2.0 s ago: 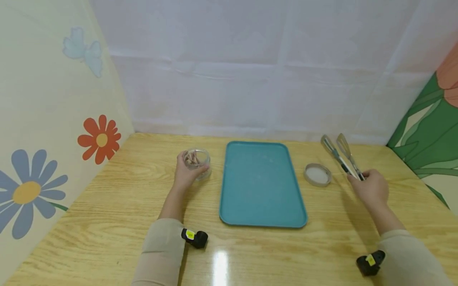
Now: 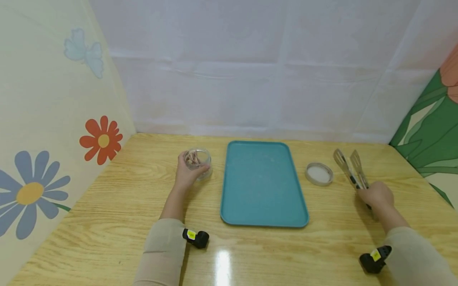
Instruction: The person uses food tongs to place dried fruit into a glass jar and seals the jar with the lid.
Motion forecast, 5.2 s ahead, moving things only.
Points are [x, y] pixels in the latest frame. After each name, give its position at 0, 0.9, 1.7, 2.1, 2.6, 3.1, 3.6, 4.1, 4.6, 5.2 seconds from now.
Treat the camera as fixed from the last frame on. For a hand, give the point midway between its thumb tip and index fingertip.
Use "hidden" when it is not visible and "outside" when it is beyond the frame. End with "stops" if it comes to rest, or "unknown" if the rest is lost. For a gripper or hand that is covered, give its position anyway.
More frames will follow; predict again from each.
round white jar lid: [319, 174] [319, 174] [319, 174] [319, 174] [319, 173] [318, 172] [319, 173] [320, 171] [322, 169] [323, 163]
right hand: [356, 196] [354, 197] [340, 175] [324, 173] [315, 179] [312, 178] [313, 178] [313, 175] [316, 171] [319, 162]

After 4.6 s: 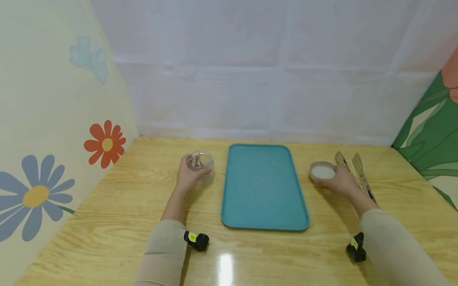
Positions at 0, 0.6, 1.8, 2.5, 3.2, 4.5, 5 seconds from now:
clear glass jar with dried fruit: [202, 166] [208, 162] [240, 164] [247, 169] [252, 173] [260, 184] [261, 183]
round white jar lid: [323, 172] [324, 166] [288, 158] [274, 160] [262, 155] [259, 165] [260, 166]
left hand: [193, 161] [199, 155] [233, 158] [240, 163] [249, 166] [257, 169] [256, 168]
right hand: [317, 174] [320, 164] [282, 161] [266, 161] [252, 152] [246, 163] [248, 165]

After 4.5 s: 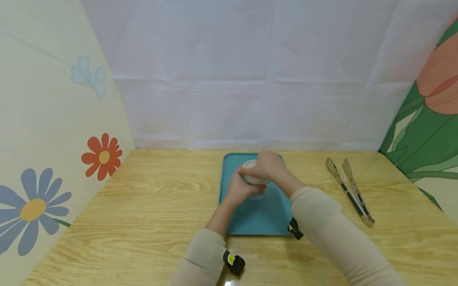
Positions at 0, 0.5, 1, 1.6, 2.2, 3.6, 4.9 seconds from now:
clear glass jar with dried fruit: [255, 189] [255, 188] [256, 188] [257, 188] [257, 187] [259, 187] [244, 177]
round white jar lid: [253, 171] [254, 171] [255, 171] [256, 172] [256, 172] [258, 172] [243, 164]
left hand: [251, 175] [250, 174] [251, 174] [253, 174] [252, 174] [254, 174] [237, 167]
right hand: [241, 170] [243, 171] [246, 174] [244, 167] [243, 168] [245, 169] [237, 153]

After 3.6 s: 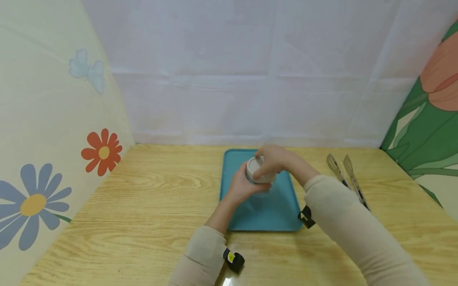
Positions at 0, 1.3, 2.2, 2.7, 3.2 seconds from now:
clear glass jar with dried fruit: [260, 184] [244, 173] [200, 170] [195, 175] [192, 178]
round white jar lid: [258, 168] [244, 161] [195, 158] [190, 163] [188, 166]
left hand: [255, 171] [238, 164] [189, 161] [184, 166] [182, 170]
right hand: [246, 166] [238, 150] [267, 159] [269, 167] unknown

